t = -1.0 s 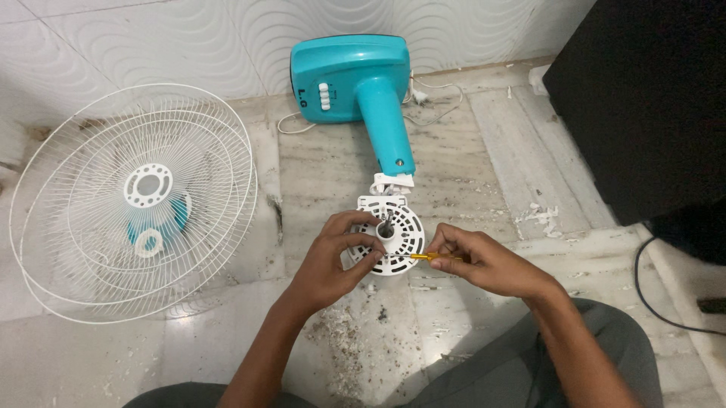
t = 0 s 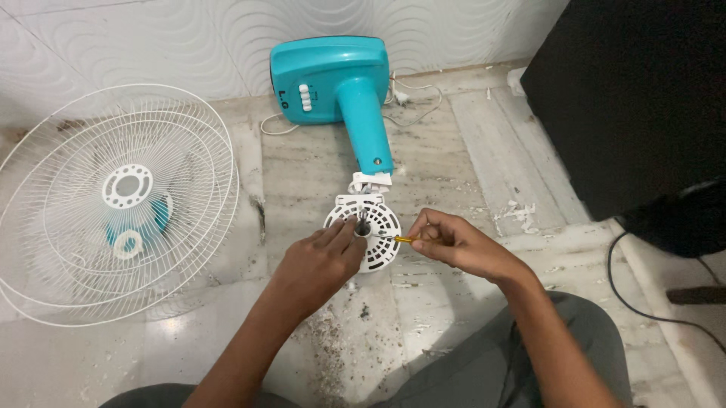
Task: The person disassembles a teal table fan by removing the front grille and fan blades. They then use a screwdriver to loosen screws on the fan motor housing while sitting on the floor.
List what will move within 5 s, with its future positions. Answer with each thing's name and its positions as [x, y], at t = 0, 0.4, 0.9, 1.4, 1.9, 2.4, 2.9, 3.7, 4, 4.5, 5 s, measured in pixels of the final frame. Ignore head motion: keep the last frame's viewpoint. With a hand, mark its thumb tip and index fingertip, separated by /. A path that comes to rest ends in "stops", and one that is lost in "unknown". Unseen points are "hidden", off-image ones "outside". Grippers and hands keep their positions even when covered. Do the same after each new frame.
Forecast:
small yellow-handled screwdriver: [404, 239] [403, 243] [406, 247] [408, 252] [390, 245] hidden hidden hidden [383, 231] [378, 231] [372, 230]
right hand: [412, 245]/[413, 247] [410, 247]/[410, 248] [409, 256]/[406, 248] [406, 264]/[402, 254] [396, 254]/[388, 244] [370, 246]/[354, 235] [370, 233]/[376, 230] [375, 243]/[393, 236] [383, 246]/[377, 236] [369, 238]/[393, 230] [373, 246]/[374, 235]

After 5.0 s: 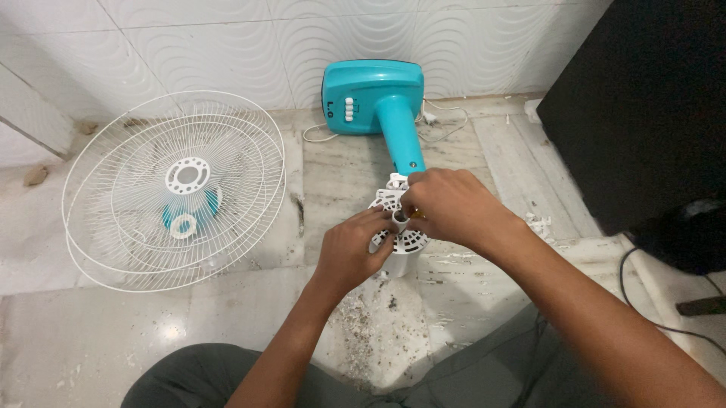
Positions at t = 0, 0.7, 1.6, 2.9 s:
small yellow-handled screwdriver: [415, 213] [434, 210] [443, 229] [444, 247]
left hand: [392, 237]/[392, 231] [393, 237]/[397, 230] [394, 243]/[402, 235] [417, 234]/[417, 227]
right hand: [415, 226]/[416, 217] [439, 215]/[437, 214] [439, 237]/[436, 218] [421, 243]/[424, 229]

